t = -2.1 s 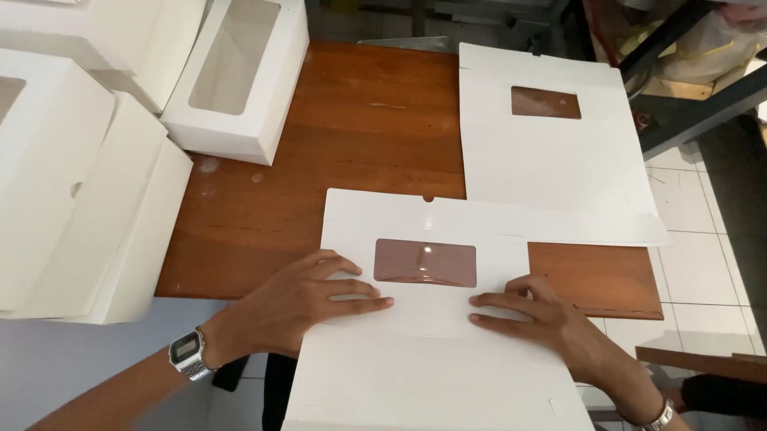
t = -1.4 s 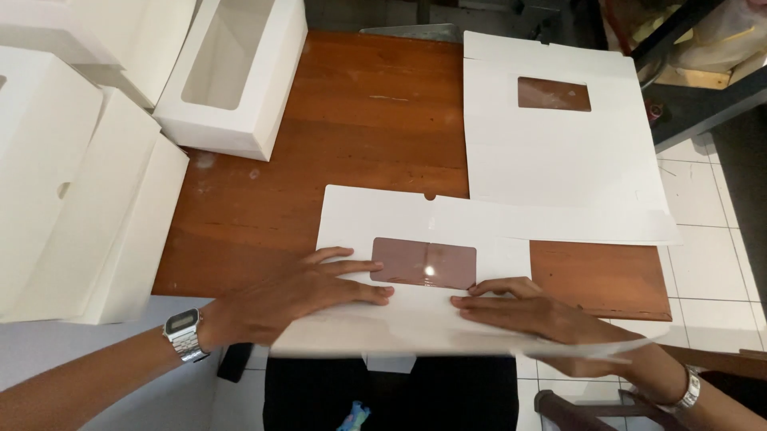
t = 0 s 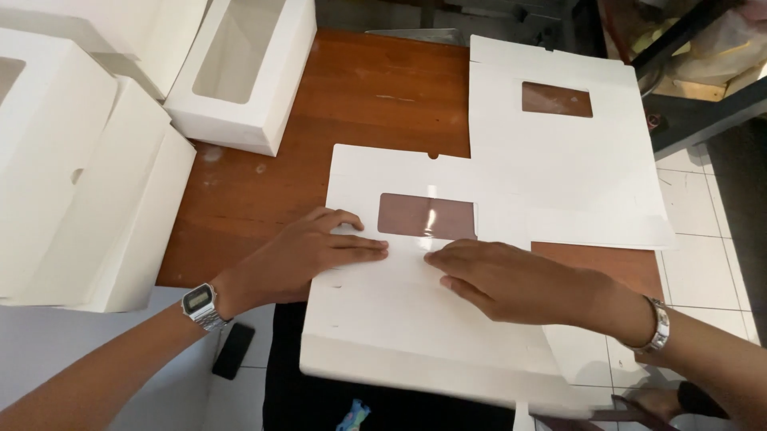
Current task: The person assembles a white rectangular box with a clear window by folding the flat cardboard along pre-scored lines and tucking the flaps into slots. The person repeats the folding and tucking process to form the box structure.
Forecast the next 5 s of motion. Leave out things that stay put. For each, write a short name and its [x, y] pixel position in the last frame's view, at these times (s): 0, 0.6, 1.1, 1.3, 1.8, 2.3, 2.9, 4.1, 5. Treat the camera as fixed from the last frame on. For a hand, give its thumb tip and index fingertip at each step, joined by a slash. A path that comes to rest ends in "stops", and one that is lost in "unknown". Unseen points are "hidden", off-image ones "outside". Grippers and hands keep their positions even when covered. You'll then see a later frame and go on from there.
white cardboard box blank with clear window: [422, 273] [439, 240] [449, 217] [420, 249] [428, 252] [449, 299] [513, 155] [431, 149] [431, 156]
left hand: [349, 282]/[382, 262] [365, 270]/[369, 234] [362, 241]/[354, 217] [296, 269]/[369, 269] [345, 273]/[372, 265] [378, 327]/[402, 305] [451, 283]/[461, 239] [395, 248]/[412, 229] [384, 258]/[412, 238]
right hand: [446, 280]/[430, 276] [451, 214]/[449, 203] [489, 146]/[452, 168] [519, 287]/[471, 263] [473, 192]/[472, 156] [508, 226]/[510, 204] [520, 261]/[524, 222] [459, 255]/[450, 233] [481, 259]/[456, 247]

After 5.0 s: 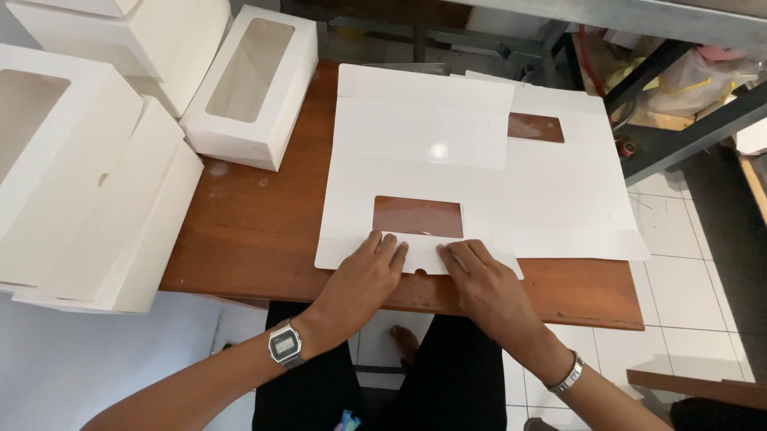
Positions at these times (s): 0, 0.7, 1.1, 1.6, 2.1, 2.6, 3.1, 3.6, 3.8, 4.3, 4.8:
white cardboard box blank with clear window: [419, 174] [424, 167] [423, 164] [425, 170] [423, 223] [426, 252] [422, 250] [422, 220] [427, 222] [423, 255] [418, 261]
left hand: [377, 269]/[402, 250] [380, 234]/[385, 227] [387, 234]/[399, 196] [373, 253]/[386, 223] [318, 312]/[372, 309] [343, 329]/[364, 291] [328, 326]/[375, 278] [366, 246]/[368, 245] [365, 240]/[362, 234] [342, 335]/[376, 289] [410, 289]/[432, 286]
right hand: [466, 268]/[444, 257] [471, 243]/[468, 238] [457, 246]/[454, 206] [473, 255]/[477, 223] [490, 339]/[476, 317] [530, 332]/[519, 307] [528, 356]/[469, 288] [490, 268]/[501, 247] [469, 296]/[494, 248] [489, 318]/[474, 288] [505, 313]/[475, 286]

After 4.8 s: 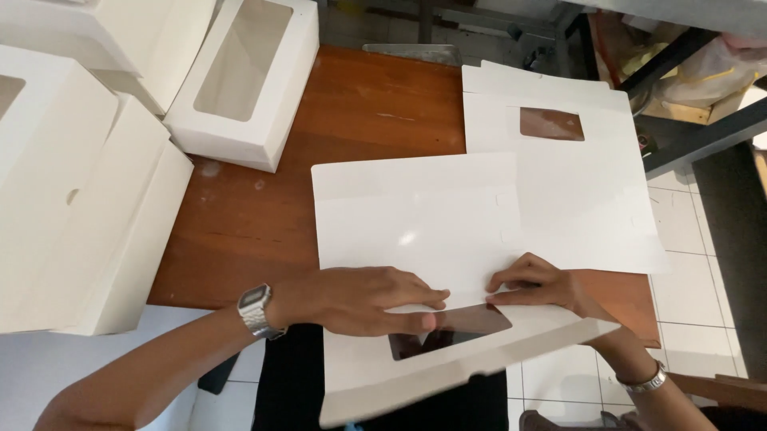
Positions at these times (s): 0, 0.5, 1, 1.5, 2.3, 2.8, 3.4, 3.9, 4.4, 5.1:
white cardboard box blank with clear window: [429, 278] [429, 276] [432, 279] [432, 285] [418, 272] [410, 234] [421, 236] [423, 235] [422, 231] [424, 226]
left hand: [424, 320]/[444, 306] [441, 308]/[440, 308] [413, 295]/[432, 298] [406, 275]/[416, 294] [401, 279]/[417, 297] [406, 303]/[421, 274] [336, 215]/[364, 200] [380, 281]/[329, 199] [382, 279]/[351, 207] [404, 284]/[437, 255]
right hand: [522, 336]/[489, 302] [511, 332]/[492, 299] [522, 304]/[525, 287] [483, 394]/[452, 347] [414, 336]/[467, 335] [386, 276]/[442, 214] [397, 247]/[438, 197] [473, 246]/[484, 204] [489, 248]/[487, 218] [453, 275]/[450, 226]

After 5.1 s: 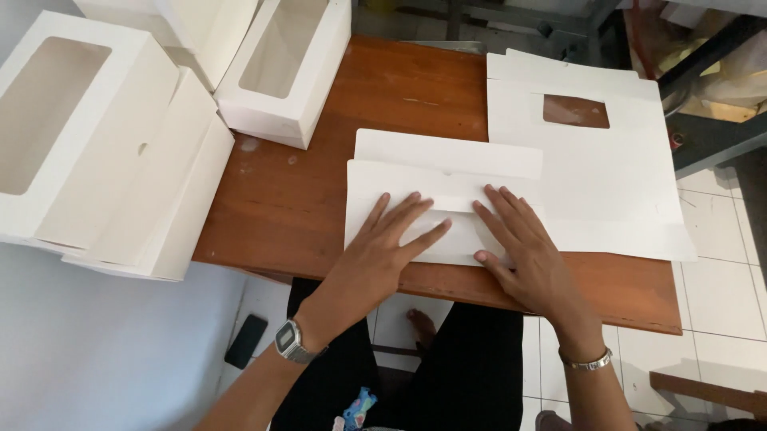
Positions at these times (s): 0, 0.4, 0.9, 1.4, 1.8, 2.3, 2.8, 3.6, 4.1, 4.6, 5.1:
white cardboard box blank with clear window: [443, 201] [448, 204] [444, 206] [435, 196] [430, 194] [430, 193] [429, 194] [436, 195] [445, 241] [451, 298] [458, 269]
left hand: [422, 253]/[455, 226] [424, 234]/[434, 198] [427, 239]/[430, 200] [412, 228]/[402, 175] [391, 206]/[399, 181] [414, 226]/[423, 190] [423, 233]/[446, 205] [375, 238]/[325, 161] [352, 314]/[361, 278] outside/[431, 331] [377, 315]/[390, 282]
right hand: [470, 250]/[469, 203] [468, 247]/[467, 205] [491, 235]/[524, 193] [482, 238]/[520, 190] [511, 211]/[508, 192] [482, 219]/[487, 188] [465, 231]/[465, 191] [494, 247]/[569, 192] [556, 326]/[493, 289] [566, 314]/[575, 314] [528, 332]/[528, 311]

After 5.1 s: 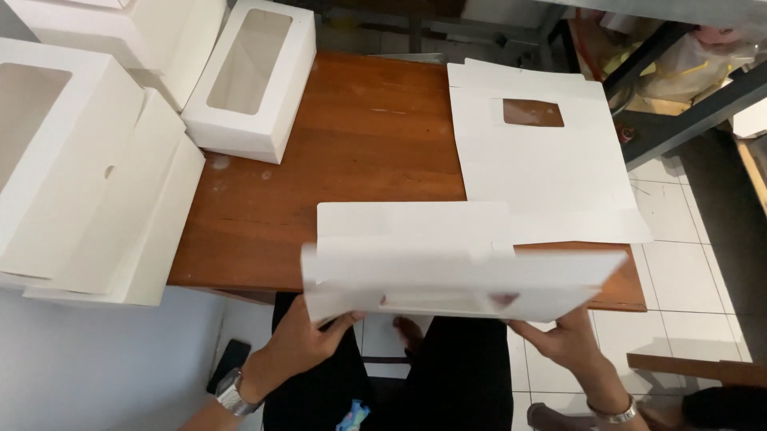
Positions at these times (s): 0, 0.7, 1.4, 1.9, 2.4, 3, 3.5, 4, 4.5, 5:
white cardboard box blank with clear window: [437, 266] [403, 164] [412, 167] [413, 166] [411, 165] [400, 180] [390, 177] stops
left hand: [363, 317]/[373, 284] [408, 229]/[447, 216] [436, 250]/[442, 236] [448, 261]/[450, 239] [448, 260]/[466, 234] [500, 210]/[500, 194] [490, 208]/[495, 186] [489, 206]/[496, 184] [450, 205]/[450, 183] [452, 201]/[455, 175]
right hand: [508, 320]/[507, 300] [621, 227]/[660, 222] [501, 256]/[488, 244] [500, 227]/[504, 216] [490, 238]/[499, 225] [510, 181]/[526, 153] [510, 185]/[507, 169] [505, 211]/[500, 193] [472, 125]/[485, 136] [463, 157]/[465, 138]

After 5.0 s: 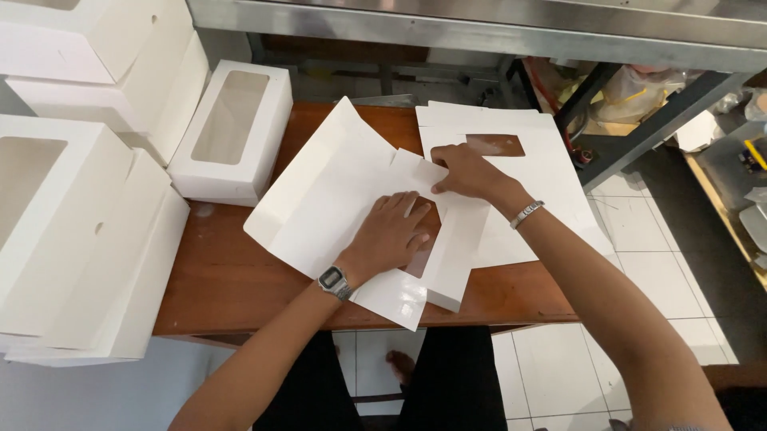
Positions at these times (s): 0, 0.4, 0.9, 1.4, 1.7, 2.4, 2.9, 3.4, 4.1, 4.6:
left hand: [429, 232]/[429, 208] [427, 233]/[420, 202] [427, 234]/[421, 202] [409, 239]/[429, 191] [422, 239]/[428, 190] [408, 325]/[399, 267] [413, 288]/[408, 275] [414, 272]/[417, 247] [404, 277]/[436, 253] [432, 311]/[428, 262]
right hand: [436, 190]/[435, 173] [442, 207]/[439, 199] [434, 194]/[437, 169] [422, 233]/[424, 201] [426, 224]/[433, 191] [424, 323]/[421, 274] [436, 282]/[434, 278] [419, 281]/[414, 257] [469, 286]/[466, 279] [414, 331]/[427, 264]

